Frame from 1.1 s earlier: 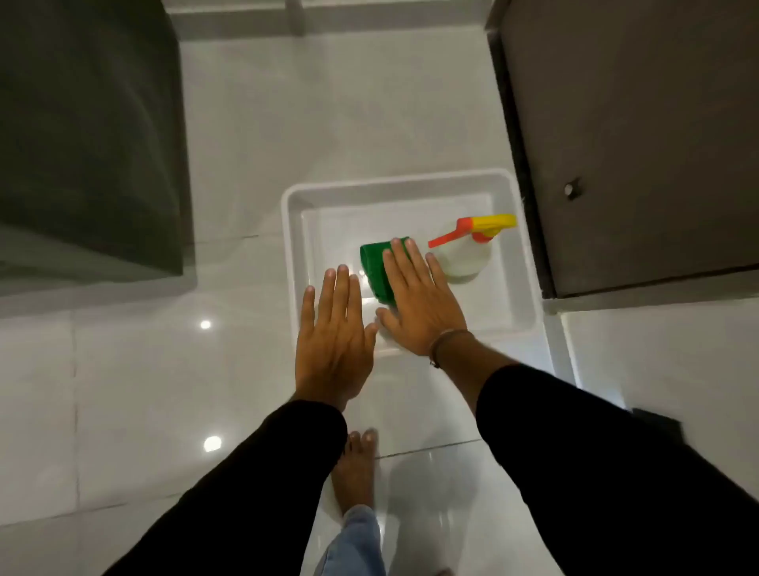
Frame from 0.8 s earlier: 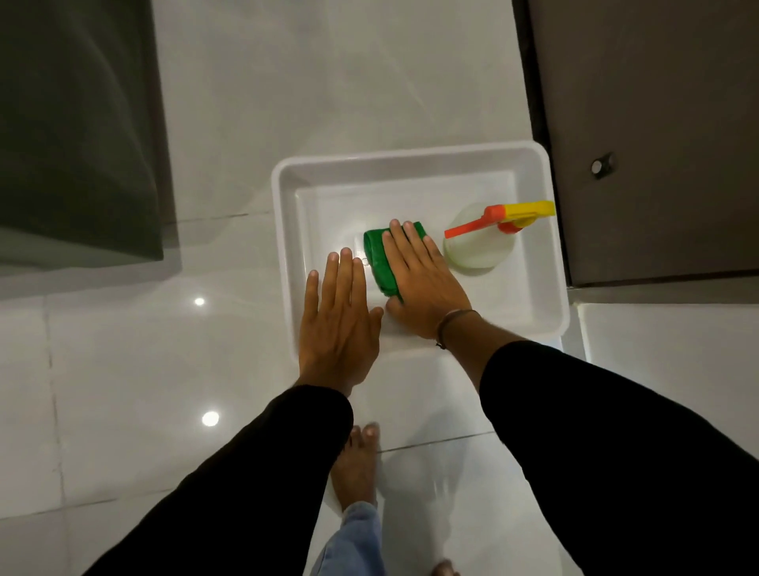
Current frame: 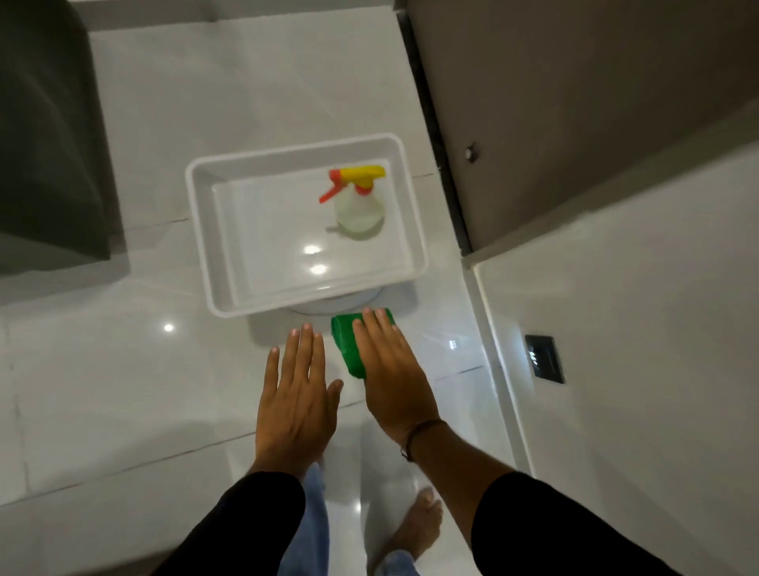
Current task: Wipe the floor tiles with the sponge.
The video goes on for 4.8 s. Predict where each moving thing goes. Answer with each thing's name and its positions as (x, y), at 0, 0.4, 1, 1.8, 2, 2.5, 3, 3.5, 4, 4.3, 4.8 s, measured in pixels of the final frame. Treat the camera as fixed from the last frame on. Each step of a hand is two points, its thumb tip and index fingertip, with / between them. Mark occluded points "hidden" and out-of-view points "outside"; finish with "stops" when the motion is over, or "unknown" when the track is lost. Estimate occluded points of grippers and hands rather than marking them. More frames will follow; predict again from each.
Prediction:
green sponge: (362, 341) (440, 402) (459, 356) (466, 341) (472, 365) (496, 450) (463, 331) (486, 409) (465, 334) (490, 431) (465, 337)
left hand: (338, 380)/(312, 340) (413, 412)/(395, 378) (414, 377)/(403, 351) stops
right hand: (375, 368)/(369, 327) (450, 419)/(443, 384) (456, 377)/(460, 345) (457, 346)/(461, 326) (464, 370)/(470, 350) (482, 450)/(495, 431) (453, 332)/(462, 313) (475, 409)/(484, 390) (458, 340)/(466, 319) (479, 431)/(490, 411) (455, 340)/(464, 321)

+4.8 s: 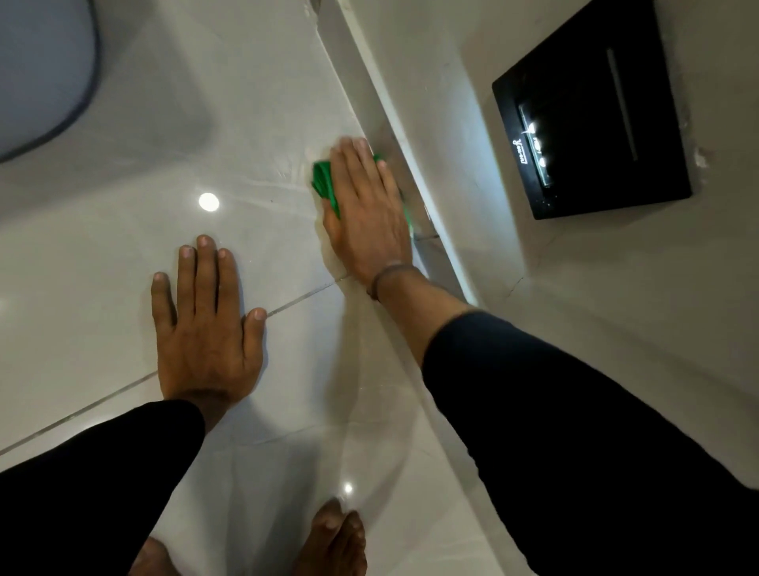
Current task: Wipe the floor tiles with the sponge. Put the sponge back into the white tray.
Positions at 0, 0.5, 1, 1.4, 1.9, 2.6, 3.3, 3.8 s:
green sponge: (356, 192) (441, 373) (345, 166) (442, 380) (355, 187) (433, 379) hidden hidden
left hand: (248, 309)/(210, 252) (247, 309)/(209, 252) (249, 308)/(210, 251) (247, 309)/(209, 252) (248, 307)/(210, 252) (207, 321)/(165, 253) unknown
right hand: (335, 203)/(346, 154) (419, 387)/(431, 344) (331, 182)/(335, 130) (416, 380)/(430, 338) (340, 199)/(347, 146) (433, 411)/(437, 363) unknown

